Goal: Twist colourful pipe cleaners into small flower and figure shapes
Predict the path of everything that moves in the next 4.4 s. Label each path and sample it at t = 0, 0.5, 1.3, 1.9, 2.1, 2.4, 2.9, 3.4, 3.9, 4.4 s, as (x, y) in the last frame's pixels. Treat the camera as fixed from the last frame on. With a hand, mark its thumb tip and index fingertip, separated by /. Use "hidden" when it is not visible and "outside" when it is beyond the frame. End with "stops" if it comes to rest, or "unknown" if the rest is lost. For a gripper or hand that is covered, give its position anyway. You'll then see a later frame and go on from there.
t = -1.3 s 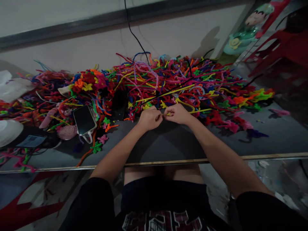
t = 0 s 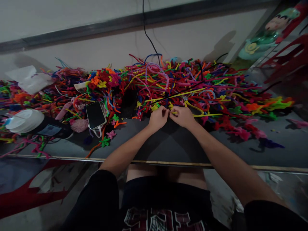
left hand: (168, 111)/(167, 113) (169, 108)/(169, 109) (167, 107)/(168, 110) (170, 109)/(169, 110) (170, 109)/(168, 109) (169, 109)/(169, 108) (168, 112)/(167, 115) (167, 114)/(172, 114) (169, 118)/(169, 118) (167, 111)/(169, 111)
right hand: (170, 113)/(172, 115) (169, 110)/(171, 113) (177, 107)/(173, 104) (172, 110)/(169, 110) (170, 112)/(167, 111) (170, 111)/(170, 112) (168, 116)/(170, 117) (172, 117)/(170, 119) (171, 119)/(171, 120) (171, 113)/(170, 113)

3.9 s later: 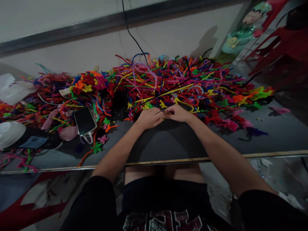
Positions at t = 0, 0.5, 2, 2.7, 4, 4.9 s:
yellow pipe cleaner: (163, 116) (161, 111) (160, 112) (159, 110) (160, 114) (162, 117)
left hand: (161, 117)/(161, 117) (159, 111)/(160, 110) (160, 110)/(160, 110) (159, 110)/(158, 112) (154, 112)/(160, 109) (157, 116)/(161, 116)
right hand: (162, 118)/(164, 119) (162, 112)/(161, 112) (160, 112)/(162, 114) (166, 107)/(162, 106) (161, 115)/(161, 116) (162, 118)/(162, 118)

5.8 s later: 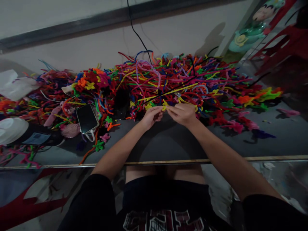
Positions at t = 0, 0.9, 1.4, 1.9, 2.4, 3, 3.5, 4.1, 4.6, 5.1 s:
yellow pipe cleaner: (164, 108) (163, 110) (165, 109) (166, 111) (164, 109) (165, 114) (164, 116) (164, 111) (164, 114) (163, 110)
left hand: (164, 107)/(163, 112) (162, 108)/(163, 107) (165, 111)/(165, 109) (166, 113)/(167, 107) (163, 108)/(165, 106) (158, 112)/(164, 110) (163, 116)/(162, 117) (163, 108)/(163, 111) (163, 113)/(162, 112) (163, 106)/(162, 109)
right hand: (169, 110)/(166, 108) (165, 110)/(164, 110) (172, 105)/(168, 103) (166, 109)/(163, 110) (164, 109)/(163, 111) (164, 113)/(167, 117) (165, 115)/(166, 117) (167, 111)/(166, 113) (164, 113)/(166, 116) (165, 109)/(166, 112)

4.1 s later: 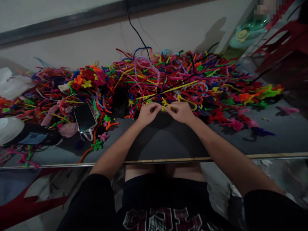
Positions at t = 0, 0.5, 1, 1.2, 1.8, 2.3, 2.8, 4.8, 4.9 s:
right hand: (166, 110)/(165, 111) (163, 111)/(166, 115) (164, 108)/(165, 111) (163, 107)/(164, 110) (164, 111)/(162, 113) (170, 103)/(167, 101) (167, 108)/(162, 107) unknown

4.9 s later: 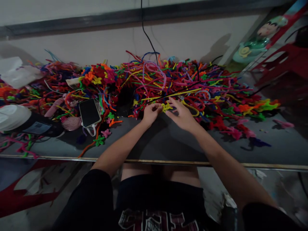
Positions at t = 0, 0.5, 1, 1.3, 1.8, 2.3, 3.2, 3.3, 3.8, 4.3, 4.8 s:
yellow pipe cleaner: (166, 107) (165, 106) (164, 110) (163, 108) (163, 113) (164, 113) (165, 110) (165, 110) (165, 111) (165, 109) (164, 108)
left hand: (163, 106)/(162, 106) (163, 107)/(163, 102) (164, 106)/(165, 107) (162, 106)/(161, 110) (163, 108)/(162, 112) (163, 111)/(162, 114) (161, 107)/(164, 107) (160, 108)/(165, 106) (160, 111)/(163, 111) stops
right hand: (167, 111)/(166, 99) (165, 107)/(164, 110) (164, 108)/(165, 111) (163, 108)/(164, 110) (162, 112)/(164, 115) (163, 112)/(163, 115) (164, 108)/(167, 112) (164, 108)/(167, 112) (164, 111)/(167, 114) (166, 109)/(165, 109) (167, 110)/(164, 109)

